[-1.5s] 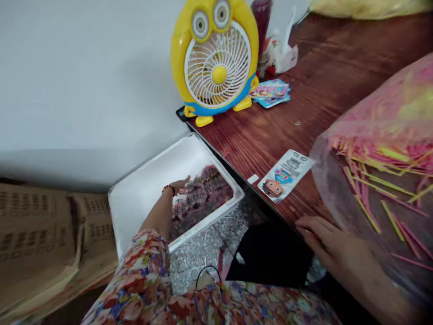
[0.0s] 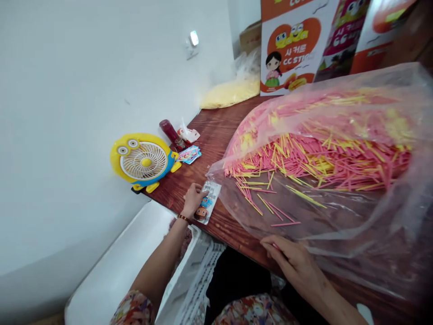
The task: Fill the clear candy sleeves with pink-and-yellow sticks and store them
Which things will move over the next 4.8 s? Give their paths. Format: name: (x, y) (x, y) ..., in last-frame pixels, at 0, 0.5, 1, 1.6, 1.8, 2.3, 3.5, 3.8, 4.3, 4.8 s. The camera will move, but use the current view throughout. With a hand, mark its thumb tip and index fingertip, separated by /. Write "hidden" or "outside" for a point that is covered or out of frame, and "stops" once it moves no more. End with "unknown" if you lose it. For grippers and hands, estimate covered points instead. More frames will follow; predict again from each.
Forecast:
clear cartoon candy sleeve: (207, 202) (204, 206) (261, 257) (265, 260) (273, 264) stops
bunch of pink candy sticks: hidden hidden hidden hidden hidden hidden hidden hidden (342, 170) (338, 180)
left hand: (207, 192)/(202, 190) (203, 193)/(200, 195) (275, 237)/(273, 243) (274, 236)/(272, 247) (282, 242)/(282, 253) (282, 244)/(283, 254) (279, 242)/(280, 249) stops
right hand: (268, 245)/(263, 251) (270, 230)/(268, 237) (279, 232)/(291, 242) (342, 190)/(340, 195) (364, 181)/(361, 183) (353, 174)/(348, 173) (352, 175)/(344, 173) (348, 174)/(339, 171) (340, 176)/(328, 170) (323, 175)/(318, 163)

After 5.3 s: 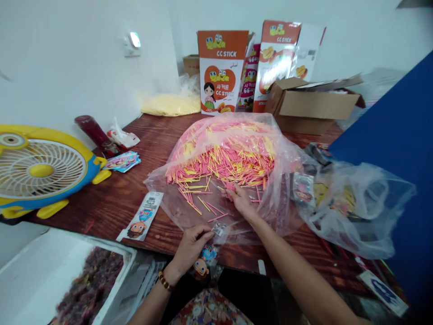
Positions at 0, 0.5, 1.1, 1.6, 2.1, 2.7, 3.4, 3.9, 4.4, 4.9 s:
clear cartoon candy sleeve: (209, 253) (209, 252) (209, 252) (209, 252) (208, 251) (204, 247) (214, 247) (220, 248) stops
bunch of pink candy sticks: (229, 189) (227, 187) (226, 188) (225, 195) (226, 195) (228, 196) (224, 215) (224, 223) stops
left hand: (213, 232)/(214, 238) (212, 232)/(214, 238) (212, 231)/(213, 237) (213, 232)/(214, 237) (212, 231)/(213, 235) (205, 228)/(206, 228) (216, 235)/(222, 233) (219, 241)/(226, 241) stops
right hand: (225, 189)/(224, 189) (223, 189)/(224, 189) (222, 189)/(219, 193) (220, 194)/(218, 194) (222, 195)/(219, 197) (223, 196)/(220, 196) (220, 218)/(214, 220) (224, 225)/(213, 226) (224, 225)/(214, 230) (223, 225)/(215, 230)

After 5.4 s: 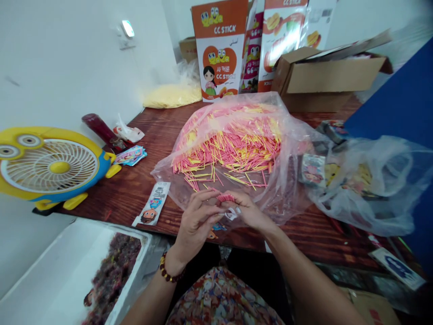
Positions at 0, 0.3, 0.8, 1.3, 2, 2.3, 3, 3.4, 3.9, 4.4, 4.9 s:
clear cartoon candy sleeve: (220, 225) (211, 228) (211, 226) (212, 212) (213, 201) (214, 203) (218, 206) (217, 205) (217, 208) (239, 215) (236, 212)
bunch of pink candy sticks: (226, 199) (244, 183) (227, 186) (214, 204) (215, 193) (215, 194) (219, 199) (218, 198) (220, 200) (241, 209) (238, 206)
left hand: (217, 215)/(225, 212) (211, 209)/(213, 211) (212, 207)/(214, 209) (214, 195)/(214, 194) (209, 187)/(212, 181) (220, 198)/(214, 199) (222, 202)/(219, 200) (221, 204)/(219, 201) (221, 206)/(218, 205) (217, 204)/(217, 200) (214, 183)/(215, 183)
right hand: (222, 204)/(218, 206) (239, 177)/(235, 177) (223, 183)/(217, 183) (215, 189)/(206, 176) (224, 179)/(226, 182) (223, 182)/(227, 182) (220, 189)/(221, 189) (218, 193)/(220, 193) (221, 188)/(226, 189) (243, 198)/(245, 200) (240, 195)/(242, 197)

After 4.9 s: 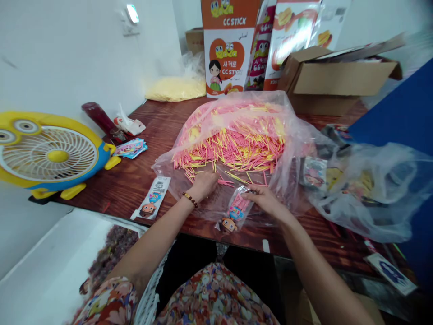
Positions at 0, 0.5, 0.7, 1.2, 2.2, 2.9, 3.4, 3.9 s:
clear cartoon candy sleeve: (236, 210) (222, 211) stops
bunch of pink candy sticks: (239, 205) (228, 206) stops
bunch of pink and yellow candy sticks: hidden hidden hidden hidden hidden (208, 165) (217, 162) (215, 167)
left hand: (215, 181)/(217, 181) (207, 191)/(209, 191) (207, 203)/(210, 202) (183, 187)/(185, 188) (193, 176)/(195, 174) (155, 187)/(158, 184) (157, 192)/(151, 189) (157, 189)/(150, 190)
right hand: (241, 194)/(244, 196) (236, 189)/(238, 191) (229, 180)/(229, 182) (211, 174)/(211, 172) (200, 175)/(206, 169) (207, 169)/(205, 168) (211, 164)/(212, 162) (210, 169)/(209, 168)

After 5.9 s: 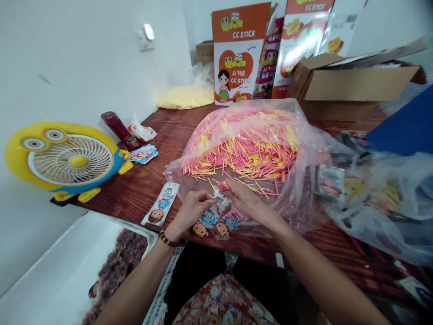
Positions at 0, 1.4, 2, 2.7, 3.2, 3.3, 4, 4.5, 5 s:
clear cartoon candy sleeve: (208, 217) (220, 206) (221, 194) (219, 197) (221, 195) (221, 196) (222, 200) (225, 203) (222, 200)
bunch of pink and yellow candy sticks: (224, 187) (238, 179) (223, 187) (221, 186) (222, 187) (222, 188) (225, 191) (227, 195) (224, 191)
single pink candy stick: hidden hidden hidden hidden hidden hidden hidden (227, 184) (238, 159)
left hand: (216, 200)/(212, 207) (222, 196)/(224, 194) (217, 180)/(220, 177) (227, 190)/(225, 184) (227, 190)/(223, 190) (227, 190)/(223, 191) (230, 198)/(229, 192) (231, 201)/(232, 195) (228, 200)/(227, 192)
right hand: (223, 190)/(226, 195) (231, 179)/(225, 177) (227, 177)/(227, 178) (228, 173)/(231, 176) (226, 183)/(229, 181) (226, 183)/(229, 181) (229, 170)/(232, 180) (231, 182)/(231, 185) (247, 149)/(249, 152)

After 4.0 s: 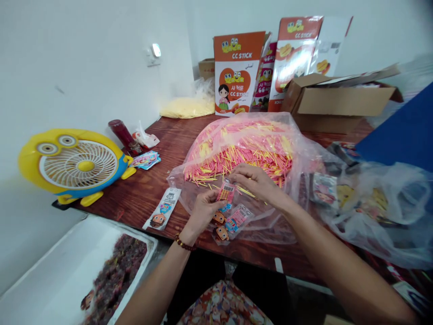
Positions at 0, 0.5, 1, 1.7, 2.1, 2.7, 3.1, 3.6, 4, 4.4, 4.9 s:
clear cartoon candy sleeve: (223, 204) (225, 208) (223, 205) (227, 220) (232, 221) (230, 225) stops
bunch of pink and yellow candy sticks: (225, 196) (227, 199) (225, 196) (229, 214) (236, 215) stops
bunch of pink and yellow candy sticks: hidden hidden hidden hidden hidden hidden hidden hidden hidden (235, 172) (226, 179)
single pink candy stick: hidden (228, 189) (238, 165) hidden hidden hidden hidden hidden hidden hidden hidden
left hand: (231, 202)/(229, 196) (231, 205)/(233, 199) (229, 204)/(227, 196) (227, 219)/(229, 211) (225, 226)/(229, 214) (162, 205)/(160, 199) (168, 203)/(161, 198) (169, 200)/(161, 196) (166, 198)/(161, 197) (163, 196)/(160, 195) (158, 195)/(157, 196)
right hand: (230, 176)/(232, 185) (232, 186)/(232, 190) (246, 157)/(249, 159) (234, 206)/(240, 209) (244, 198)/(245, 202) (245, 180)/(244, 174) (242, 174)/(241, 172) (237, 174)/(239, 173) (233, 172)/(234, 176) (233, 171)/(236, 176) (221, 179)/(222, 178)

